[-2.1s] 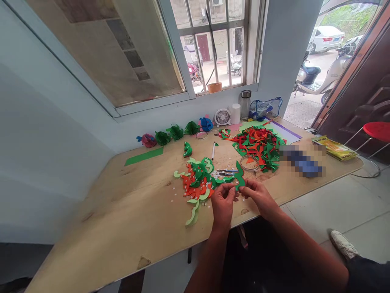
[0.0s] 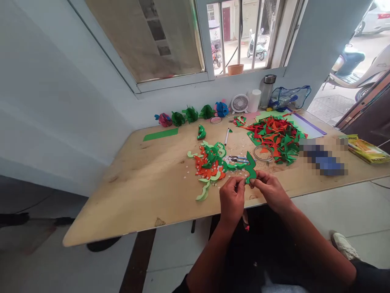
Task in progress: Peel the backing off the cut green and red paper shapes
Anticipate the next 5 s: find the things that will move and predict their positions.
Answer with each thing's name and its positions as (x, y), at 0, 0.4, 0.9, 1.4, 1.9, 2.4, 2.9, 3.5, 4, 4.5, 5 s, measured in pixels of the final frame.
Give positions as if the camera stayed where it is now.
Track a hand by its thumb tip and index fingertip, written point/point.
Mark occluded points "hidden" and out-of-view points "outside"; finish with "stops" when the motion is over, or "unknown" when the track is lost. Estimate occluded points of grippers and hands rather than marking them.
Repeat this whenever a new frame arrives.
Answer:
green and red layered paper shape: (250, 168) (249, 167) (250, 168) (249, 168) (251, 166) (253, 166) (249, 163) (242, 167) (234, 169) (239, 167) (242, 169)
left hand: (243, 181)/(247, 182) (245, 181)/(249, 182) (244, 183)/(248, 181) (245, 182)/(248, 181) (244, 179)/(246, 182) (245, 179)/(247, 179) (245, 177)/(247, 177) (242, 183)/(246, 183) (238, 183)/(243, 181) (237, 181)/(238, 181) (239, 180)/(239, 180)
right hand: (249, 179)/(251, 184) (249, 179)/(251, 184) (249, 179)/(251, 183) (248, 178)/(251, 183) (250, 177)/(252, 181) (251, 177)/(253, 181) (252, 172)/(252, 174) (246, 181)/(243, 184) (242, 181)/(238, 181) (248, 177)/(243, 177) (249, 174)/(247, 174)

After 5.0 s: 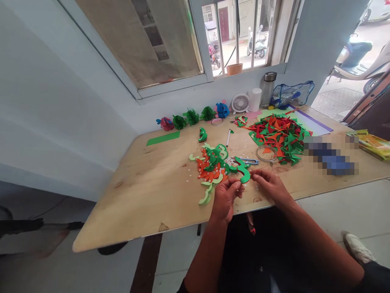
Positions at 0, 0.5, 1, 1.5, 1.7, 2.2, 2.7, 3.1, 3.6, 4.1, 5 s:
green and red layered paper shape: (244, 172) (246, 170) (247, 171) (245, 176) (245, 178) (246, 185) (247, 185) (249, 177) stops
green paper shape with white adhesive tabs: (213, 159) (213, 159) (213, 159) (213, 159) (213, 159) (213, 159) (213, 159) (213, 159) (213, 159) (213, 158) (221, 164)
left hand: (241, 183)/(241, 182) (242, 183)/(243, 181) (246, 184)/(246, 182) (244, 176)/(245, 174) (243, 180)/(244, 178) (243, 178)/(245, 176) (247, 183)/(249, 182) (211, 169)/(213, 164) (208, 169)/(210, 167) (211, 168)/(214, 165) (218, 165)/(214, 165)
right hand: (252, 176)/(250, 176) (249, 178)/(248, 180) (250, 179)/(249, 177) (247, 184)/(245, 185) (247, 185)/(245, 185) (247, 186)/(244, 189) (246, 187)/(247, 190) (250, 179)/(250, 181) (253, 178)/(252, 180) stops

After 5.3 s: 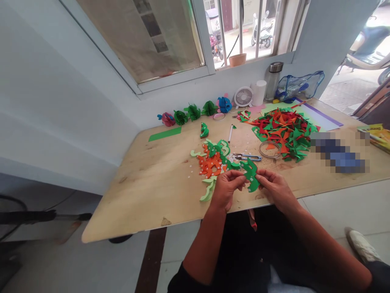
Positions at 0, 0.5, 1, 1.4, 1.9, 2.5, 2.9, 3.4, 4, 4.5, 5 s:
green paper shape with white adhesive tabs: (249, 174) (251, 176) (251, 178) (250, 181) stops
left hand: (248, 177)/(245, 177) (250, 177)/(248, 178) (251, 178)/(247, 179) (250, 184)/(246, 186) (250, 180)/(247, 183) (251, 179)/(247, 181) (251, 180)/(248, 182) (250, 179)/(247, 181) stops

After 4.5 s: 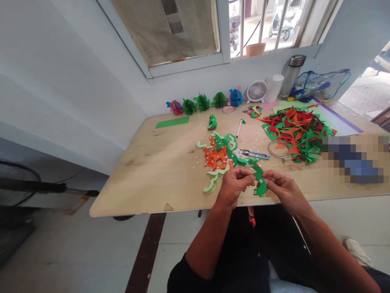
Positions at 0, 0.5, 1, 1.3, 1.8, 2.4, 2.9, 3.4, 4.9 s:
green and red layered paper shape: (260, 179) (259, 179) (259, 180) (259, 179) (258, 175) (254, 172) (258, 172) (258, 174) (257, 180)
green paper shape with white adhesive tabs: (259, 179) (259, 179) (258, 180) (258, 179) (257, 175) (254, 172) (258, 172) (258, 174) (257, 180)
left hand: (259, 177)/(254, 179) (258, 178)/(254, 177) (258, 178)/(255, 178) (257, 178)/(255, 178) (256, 173)/(254, 174) (254, 170)/(251, 172) (256, 170)/(254, 172) (258, 178)/(255, 171) (258, 166)/(252, 169)
right hand: (262, 180)/(258, 180) (262, 181)/(258, 181) (262, 181)/(258, 180) (262, 180)/(258, 180) (260, 177)/(254, 177) (262, 175)/(255, 173) (257, 173)/(257, 175) (259, 175)/(259, 177) (258, 181)/(256, 184)

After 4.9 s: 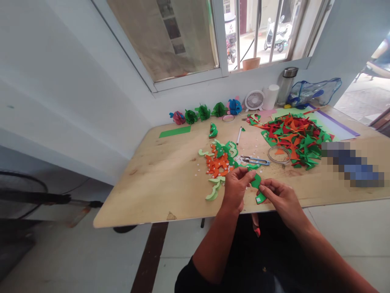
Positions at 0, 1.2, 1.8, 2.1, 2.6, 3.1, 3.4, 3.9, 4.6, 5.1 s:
green and red layered paper shape: (257, 186) (257, 176) (254, 169) (256, 167) (257, 166) (257, 167) stops
green paper shape with white adhesive tabs: (257, 186) (257, 176) (254, 169) (256, 167) (257, 166) (257, 167) stops
left hand: (258, 171)/(252, 175) (256, 181)/(256, 180) (254, 182)/(254, 178) (255, 186)/(252, 180) (250, 185)/(251, 181) (251, 182)/(252, 182) (251, 182)/(252, 182) (252, 182)/(254, 183) (254, 184)/(255, 185) (255, 185)/(255, 183)
right hand: (258, 186)/(257, 189) (259, 177)/(258, 180) (255, 179)/(254, 180) (257, 178)/(258, 181) (256, 179)/(257, 184) (255, 181)/(254, 184) (254, 181)/(255, 185) stops

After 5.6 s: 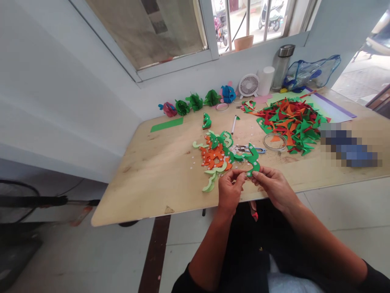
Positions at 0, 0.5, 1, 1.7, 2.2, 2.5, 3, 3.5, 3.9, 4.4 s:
right hand: (252, 173)/(252, 178) (251, 171)/(251, 176) (254, 172)/(252, 176) (255, 173)/(251, 175) (254, 173)/(250, 175) (253, 174)/(250, 177) (266, 172)/(258, 172) (251, 172)/(252, 172) (248, 171)/(252, 173) (247, 173)/(248, 173)

